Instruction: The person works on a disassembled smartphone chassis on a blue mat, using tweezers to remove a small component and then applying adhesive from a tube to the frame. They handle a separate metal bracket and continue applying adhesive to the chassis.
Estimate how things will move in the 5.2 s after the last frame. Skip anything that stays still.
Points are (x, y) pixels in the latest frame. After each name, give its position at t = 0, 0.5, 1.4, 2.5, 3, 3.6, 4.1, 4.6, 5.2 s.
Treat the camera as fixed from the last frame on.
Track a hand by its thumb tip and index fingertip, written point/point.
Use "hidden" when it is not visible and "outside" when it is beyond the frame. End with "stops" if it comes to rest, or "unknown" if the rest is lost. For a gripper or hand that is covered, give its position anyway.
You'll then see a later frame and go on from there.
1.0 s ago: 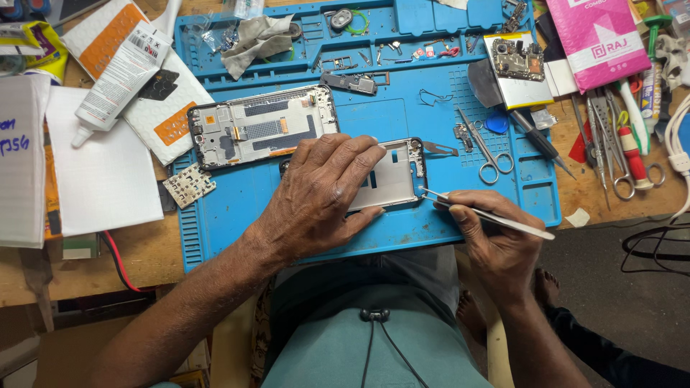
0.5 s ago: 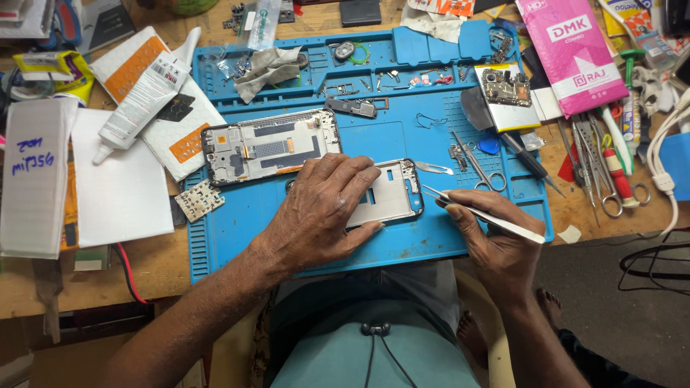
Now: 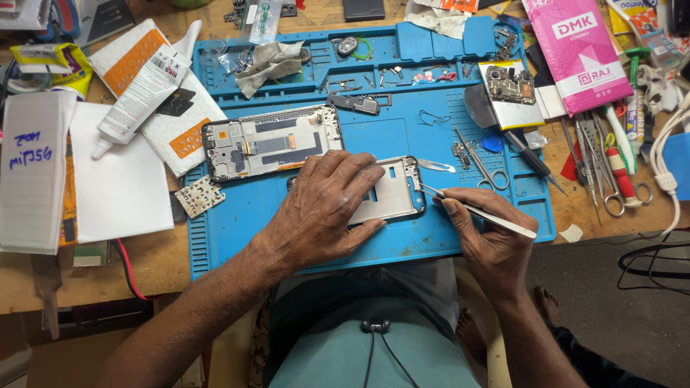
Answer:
silver metal tweezers: (480, 212) (480, 192) (477, 190) (477, 219) (479, 216) (478, 216) (480, 219) (483, 212) (477, 187)
right hand: (447, 204)/(449, 193) (446, 190)/(447, 175) (448, 187)/(445, 177) (445, 214)/(447, 201) (451, 213)/(452, 198) (448, 211)/(450, 198) (449, 213)/(451, 200) (453, 210)/(452, 201) (443, 190)/(444, 182)

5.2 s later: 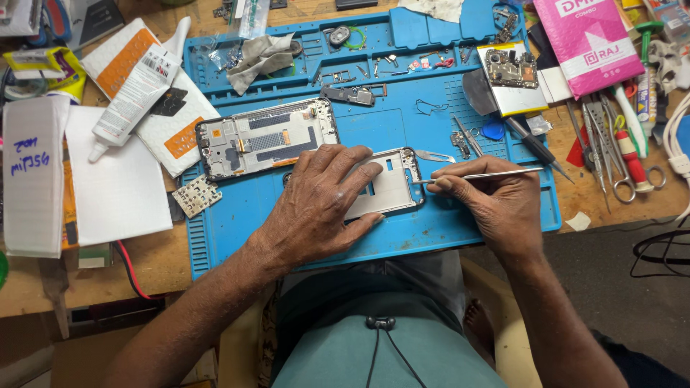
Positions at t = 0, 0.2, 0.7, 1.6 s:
right hand: (444, 180)/(444, 172) (440, 181)/(439, 173) (441, 183)/(440, 179) (444, 191)/(444, 188)

